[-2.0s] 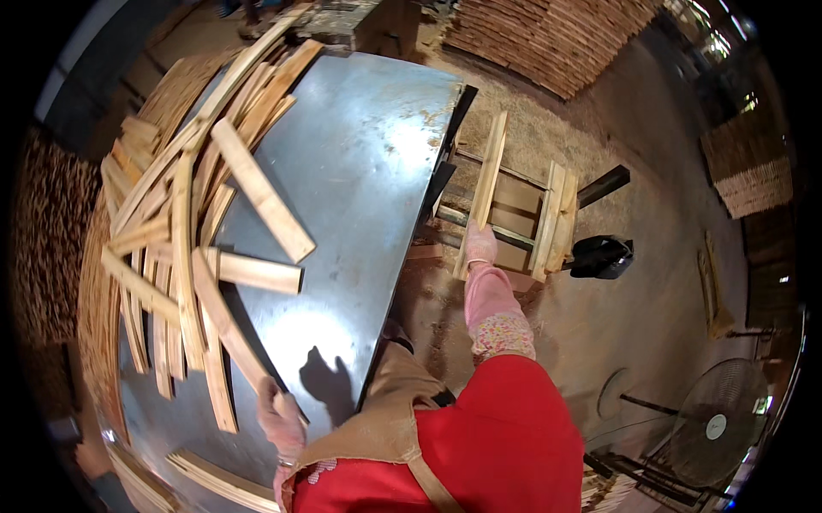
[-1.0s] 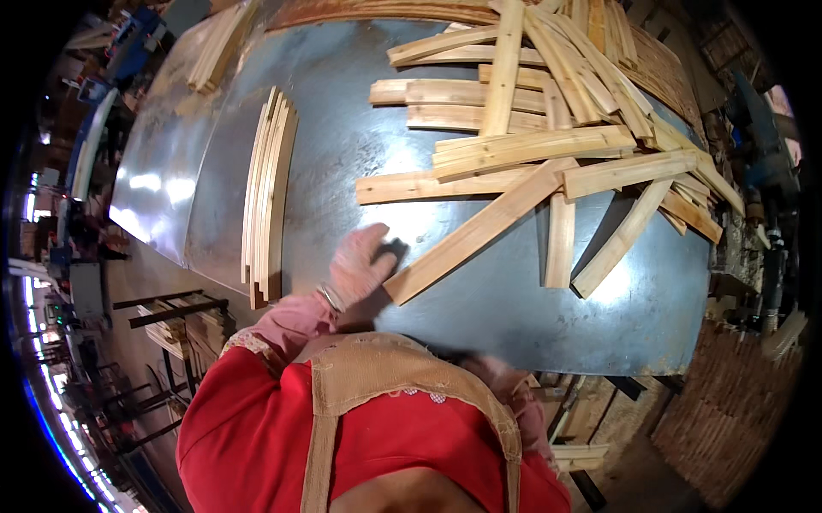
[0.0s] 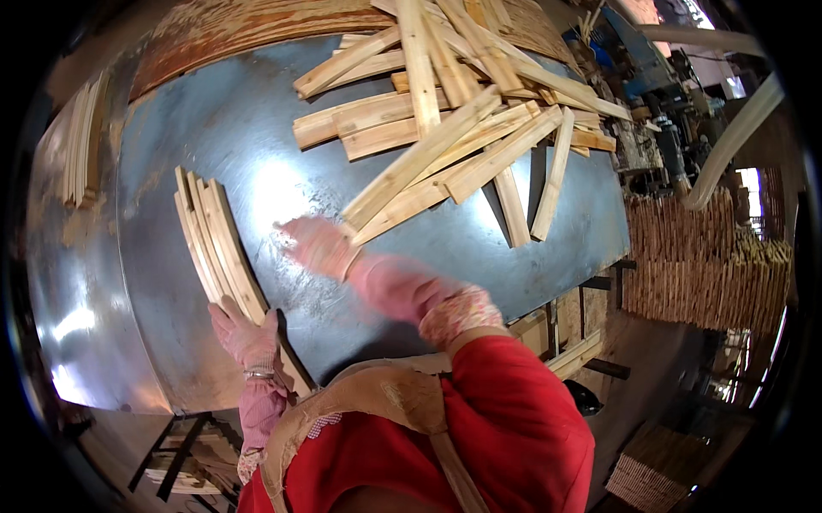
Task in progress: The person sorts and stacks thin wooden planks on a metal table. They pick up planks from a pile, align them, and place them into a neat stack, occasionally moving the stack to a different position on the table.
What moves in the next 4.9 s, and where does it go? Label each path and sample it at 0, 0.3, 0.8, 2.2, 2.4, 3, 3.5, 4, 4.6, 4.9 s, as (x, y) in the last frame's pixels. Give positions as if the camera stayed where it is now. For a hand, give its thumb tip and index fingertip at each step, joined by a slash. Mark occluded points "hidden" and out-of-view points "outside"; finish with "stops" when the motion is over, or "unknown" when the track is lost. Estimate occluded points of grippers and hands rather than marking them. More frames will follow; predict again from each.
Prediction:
stack of aligned wooden planks: (229, 263) (210, 274) (209, 287) (209, 287) (209, 287) (231, 278) (218, 286) (197, 281) stops
thin wooden plank: (424, 195) (424, 195) (470, 200) (426, 229) (346, 224) hidden hidden hidden hidden hidden
knotted wooden plank: (421, 156) (452, 182) (473, 210) (462, 202) (449, 199) hidden hidden hidden hidden hidden
thin wooden plank: (503, 154) (503, 154) (515, 170) (475, 204) (435, 139) hidden hidden hidden hidden hidden
thin wooden plank: hidden hidden hidden hidden hidden hidden hidden (304, 49) (323, 57) (370, 157)
pinkish wooden plank: hidden hidden hidden hidden hidden hidden (414, 41) (414, 41) (353, 58) (402, 101)
left hand: (264, 315)/(220, 298) (242, 331)/(201, 311) (420, 263)/(411, 226) (424, 251)/(417, 220) (340, 259)/(355, 230) (232, 308)/(209, 299) (211, 323)/(187, 315) (282, 158)/(257, 134) (338, 81)/(306, 79) (406, 221)/(391, 213)
right hand: (286, 246)/(284, 222) (427, 204)/(430, 178) (493, 199)/(525, 191) (457, 248)/(485, 220) (452, 248)/(421, 234) (269, 321)/(277, 293) (302, 218)/(306, 189) (376, 128)/(388, 103) (364, 63)/(391, 44) (411, 170)/(424, 136)

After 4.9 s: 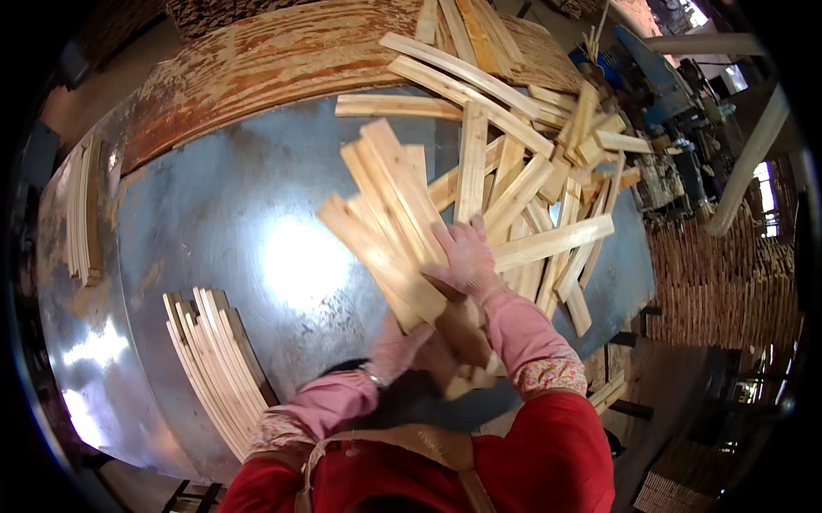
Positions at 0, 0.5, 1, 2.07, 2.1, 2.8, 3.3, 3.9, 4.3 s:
stack of aligned wooden planks: (218, 366) (218, 366) (218, 366) (246, 386) (246, 385) (251, 402) stops
thin wooden plank: (381, 259) (434, 333) (379, 384) (281, 414) (280, 413) hidden hidden hidden hidden
knotted wooden plank: hidden hidden (449, 376) (449, 376) (449, 376) (442, 374) (401, 375) stops
yellowish knotted wooden plank: (392, 218) (456, 327) (456, 327) (456, 327) (456, 327) (456, 327) (449, 297) (364, 374) (310, 384)
pinkish wooden plank: (411, 199) (473, 309) (473, 309) (473, 309) (473, 309) (473, 309) (473, 309) (463, 281) (361, 380)
left hand: (425, 323)/(409, 309) (434, 334)/(432, 339) (383, 385)/(364, 374) (247, 423)/(216, 417) (250, 422)/(214, 416) (352, 418)/(323, 394) (367, 393)/(362, 385) (376, 397)/(364, 384) (323, 421)/(316, 405)
right hand: (427, 268)/(439, 226) (470, 382)/(482, 347) (479, 307)/(512, 283) (300, 440)/(291, 396) (300, 441)/(291, 396) (467, 429)/(467, 411) (474, 345)/(489, 320) (478, 315)/(498, 287) (372, 377)/(377, 342)

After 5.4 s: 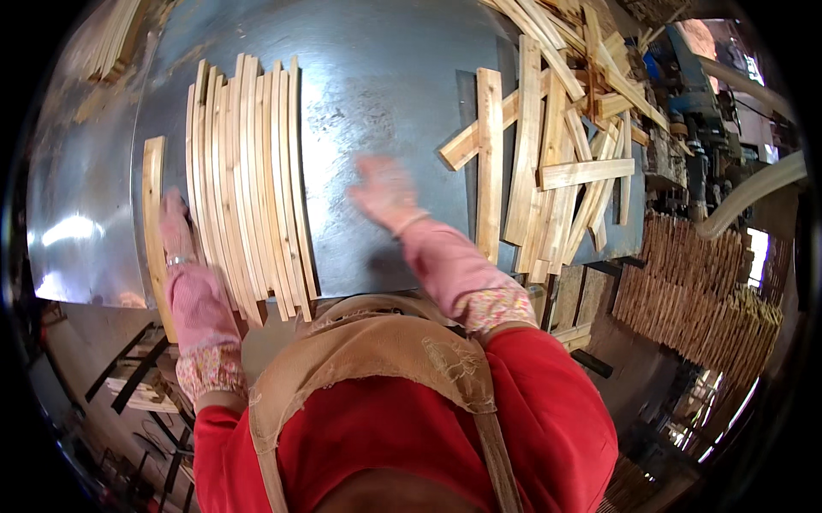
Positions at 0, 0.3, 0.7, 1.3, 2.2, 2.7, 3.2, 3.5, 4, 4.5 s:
stack of aligned wooden planks: (248, 190) (248, 190) (248, 190) (248, 190) (248, 190) (248, 190) (248, 190) (275, 172) (252, 113) (210, 76)
thin wooden plank: (489, 164) (477, 154) (361, 159) (304, 166) hidden hidden hidden hidden hidden hidden
pale wooden plank: (525, 139) (525, 139) (533, 127) (421, 135) (213, 468) (349, 489) hidden hidden hidden hidden
left hand: (173, 189)/(179, 196) (280, 181)/(261, 166) (367, 190)/(342, 179) (420, 207)/(411, 188) (268, 401)/(247, 405) (342, 458)/(350, 451) (254, 417)/(236, 425) (225, 195)/(196, 187) (196, 135)/(175, 125) (128, 128)/(122, 92)
right hand: (364, 184)/(370, 159) (463, 181)/(483, 167) (508, 170)/(533, 151) (454, 131)/(485, 125) (324, 128)/(330, 119) (301, 124)/(316, 121) (328, 151)/(338, 147) (320, 147)/(344, 131) (298, 113)/(315, 88) (287, 84)/(315, 33)

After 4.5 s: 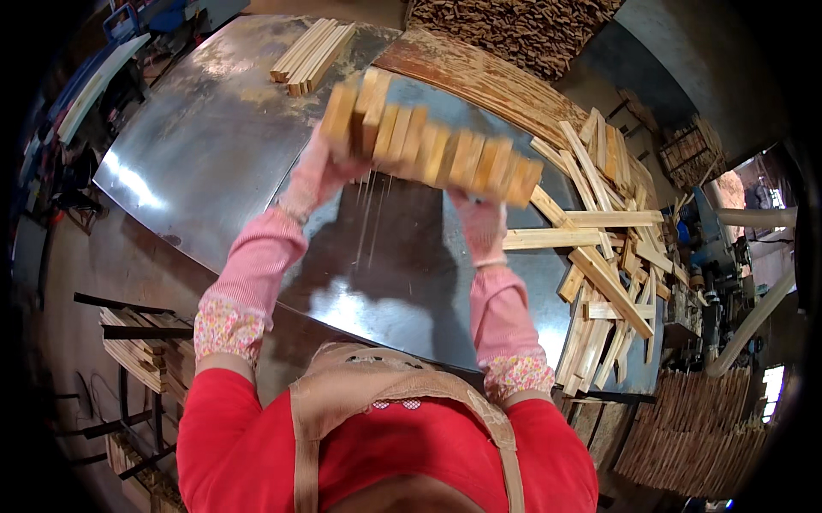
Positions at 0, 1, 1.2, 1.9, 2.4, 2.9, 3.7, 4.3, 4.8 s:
stack of aligned wooden planks: (428, 154) (361, 252) (358, 253) (361, 259) stops
yellowish knotted wooden plank: (270, 246) (270, 246) (270, 246) (270, 246) (278, 240) (358, 238) (349, 254) stops
yellowish wooden plank: hidden hidden (375, 230) (350, 246) (284, 222) (364, 228) (352, 246) stops
pale wooden plank: (550, 239) (550, 239) (550, 239) (550, 239) (550, 239) (550, 239) (473, 242) (426, 257) hidden
yellowish knotted wooden plank: (613, 292) (613, 292) (613, 292) (613, 292) (613, 292) (613, 292) (603, 294) (525, 259) (497, 230)
pair of thin wooden planks: hidden hidden hidden hidden hidden hidden (580, 244) (580, 244) (520, 245)
left hand: (355, 145)/(348, 118) (357, 296)/(340, 266) (369, 302)/(348, 274) (308, 236)/(318, 193) (272, 290)/(250, 266) (345, 305)/(323, 274) (436, 301)/(434, 276) (480, 321)/(458, 288) (457, 276)/(468, 284)
right hand: (455, 184)/(482, 161) (403, 199)/(409, 182) (390, 173)/(397, 161) (326, 224)/(316, 216) (420, 290)/(430, 278) (433, 281)/(445, 278) (577, 289)/(592, 272) (546, 257)/(551, 244) (517, 235)/(513, 231)

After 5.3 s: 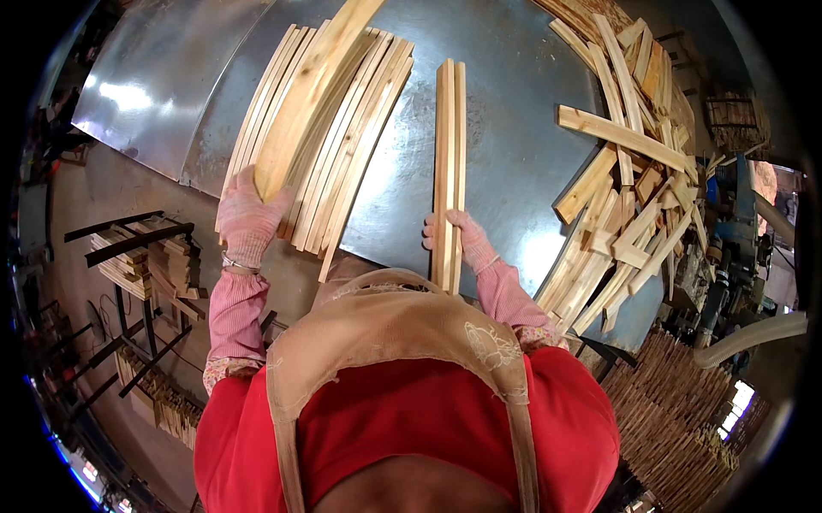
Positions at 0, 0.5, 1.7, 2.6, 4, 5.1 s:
yellowish knotted wooden plank: (306, 90) (299, 112) (278, 130) stops
pair of thin wooden planks: (450, 173) (375, 158) hidden hidden hidden hidden
small bunch of wooden planks: hidden hidden (539, 120) (548, 123) (384, 159) hidden
yellowish wooden plank: hidden hidden (598, 164) (598, 164) (598, 164) (472, 158)
left hand: (287, 191)/(254, 167) (276, 207)/(244, 175) (516, 126)/(532, 151) (529, 131)/(540, 151) (249, 171)/(246, 149) (430, 199)/(411, 183)
right hand: (446, 208)/(433, 211) (363, 205)/(385, 181) (562, 160)/(561, 158) (639, 160)/(644, 146) (526, 165)/(558, 160) (599, 224)/(615, 216)

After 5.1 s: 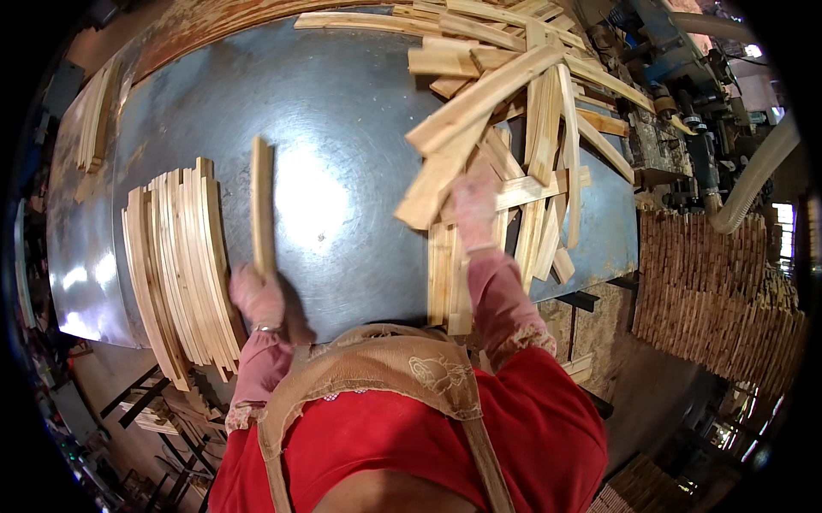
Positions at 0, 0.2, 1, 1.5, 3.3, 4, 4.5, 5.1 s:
yellowish wooden plank: (263, 224) (220, 243) hidden hidden hidden hidden hidden hidden
thin wooden plank: (443, 167) (413, 158) (353, 234) (299, 235) (243, 262) (223, 252) (200, 267) (246, 208)
pinkish wooden plank: (485, 96) (485, 96) (485, 96) (485, 96) (249, 252) hidden hidden hidden
left hand: (272, 272)/(254, 267) (238, 287)/(210, 263) (315, 227)/(298, 195) (311, 260)/(305, 263) (249, 338)/(239, 332) (233, 320)/(232, 289) (207, 315)/(211, 290) (261, 273)/(262, 237)
right hand: (448, 184)/(473, 159) (409, 199)/(422, 178) (354, 220)/(364, 212) (310, 187)/(310, 154) (253, 273)/(261, 252) (252, 291)/(249, 272) (243, 279)/(251, 275) (282, 289)/(279, 272)

